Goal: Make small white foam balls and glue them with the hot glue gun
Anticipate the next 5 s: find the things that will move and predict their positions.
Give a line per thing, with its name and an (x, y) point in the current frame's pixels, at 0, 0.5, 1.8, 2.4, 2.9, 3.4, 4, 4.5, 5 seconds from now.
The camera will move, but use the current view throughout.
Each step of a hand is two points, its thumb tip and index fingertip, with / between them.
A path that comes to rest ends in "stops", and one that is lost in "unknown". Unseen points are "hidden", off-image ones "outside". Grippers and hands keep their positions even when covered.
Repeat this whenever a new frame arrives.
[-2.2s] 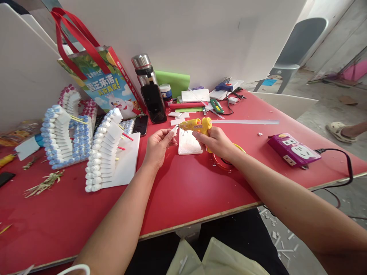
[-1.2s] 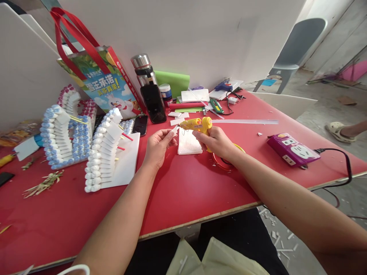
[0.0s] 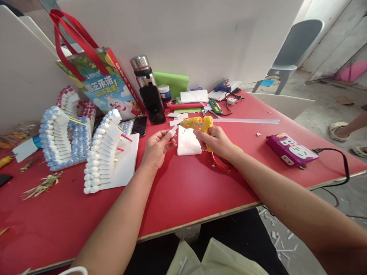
yellow hot glue gun: (200, 124) (199, 125) (196, 129) (195, 129) (197, 127) (197, 128) (199, 126) (198, 127) (196, 128)
right hand: (194, 131)/(204, 146) (194, 133)/(197, 145) (190, 139)/(201, 148) (190, 139)/(201, 147) (191, 135)/(204, 148) (191, 136)/(199, 149) (193, 134)/(203, 147) (192, 136)/(203, 148) (190, 138)/(203, 150)

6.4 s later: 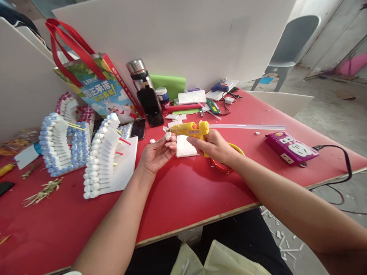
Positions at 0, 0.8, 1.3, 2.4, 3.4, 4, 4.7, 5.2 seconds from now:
yellow hot glue gun: (194, 130) (228, 117) (232, 120) stops
small white foam ball: (168, 135) (172, 137) (174, 135) (179, 136) (182, 139) (182, 139) (182, 140) (179, 140)
left hand: (168, 138)/(166, 136) (171, 136)/(173, 138) (171, 137)/(173, 135) (180, 140)/(179, 138) (183, 142)/(181, 139) (183, 141)/(184, 137) (184, 141)/(183, 141) (183, 141)/(179, 141)
right hand: (188, 139)/(202, 153) (221, 123)/(230, 129) (226, 129)/(238, 132) (194, 130)/(188, 131) (190, 137)/(185, 137) (191, 138)/(186, 139) (189, 139)/(184, 142) (190, 141)/(180, 141)

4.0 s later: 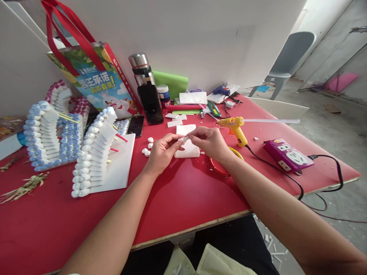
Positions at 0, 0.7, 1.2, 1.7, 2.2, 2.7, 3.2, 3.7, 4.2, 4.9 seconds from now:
small white foam ball: (183, 139) (183, 140) (180, 140) (178, 141) (177, 142) (176, 139) (175, 137) (181, 138) stops
left hand: (184, 141)/(185, 138) (185, 141)/(183, 141) (184, 141)/(179, 141) (184, 143)/(176, 143) (182, 143)/(174, 146) (181, 139)/(175, 140) (180, 139)/(174, 138) (184, 143)/(180, 138) (181, 140)/(182, 136) (181, 139)/(183, 135)
right hand: (192, 139)/(187, 140) (190, 140)/(185, 142) (191, 142)/(180, 141) (190, 144)/(176, 143) (189, 150)/(176, 141) (190, 146)/(174, 137) (186, 134)/(192, 141) (182, 138)/(186, 146) (181, 142)/(184, 140) (185, 138)/(185, 139)

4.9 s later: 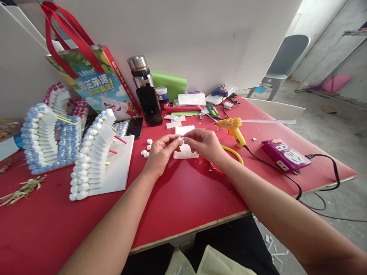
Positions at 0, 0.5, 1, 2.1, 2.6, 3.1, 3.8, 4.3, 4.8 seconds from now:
yellow hot glue gun: (232, 125) (232, 125) (232, 125) (232, 125) (232, 125) (221, 129) (201, 137) stops
small white foam ball: (181, 140) (182, 141) (184, 142) (178, 140) (175, 140) (177, 141) (172, 137) stops
left hand: (180, 140)/(182, 137) (183, 142)/(184, 138) (182, 141)/(183, 141) (178, 139)/(179, 141) (176, 139)/(177, 140) (178, 140)/(179, 140) (173, 138)/(173, 136) stops
right hand: (184, 139)/(184, 140) (185, 143)/(184, 144) (186, 140)/(186, 143) (192, 132)/(195, 139) (232, 139)/(242, 145) unknown

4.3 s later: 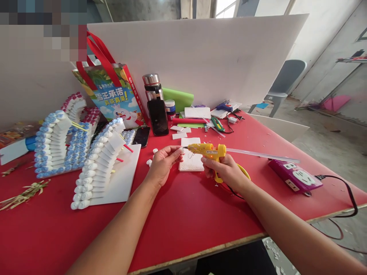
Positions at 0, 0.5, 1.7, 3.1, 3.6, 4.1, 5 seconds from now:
yellow hot glue gun: (210, 151) (211, 152) (212, 151) (244, 141) stops
left hand: (183, 150)/(183, 149) (184, 150)/(184, 149) (183, 149)/(183, 149) (180, 149)/(180, 151) (181, 150)/(183, 154) (183, 151)/(185, 151) (186, 153)/(187, 156)
right hand: (203, 159)/(209, 173) (203, 159)/(210, 175) (203, 159)/(213, 175) (238, 151)/(247, 155) (209, 154)/(199, 142) (193, 154)/(182, 144) (197, 158)/(183, 151)

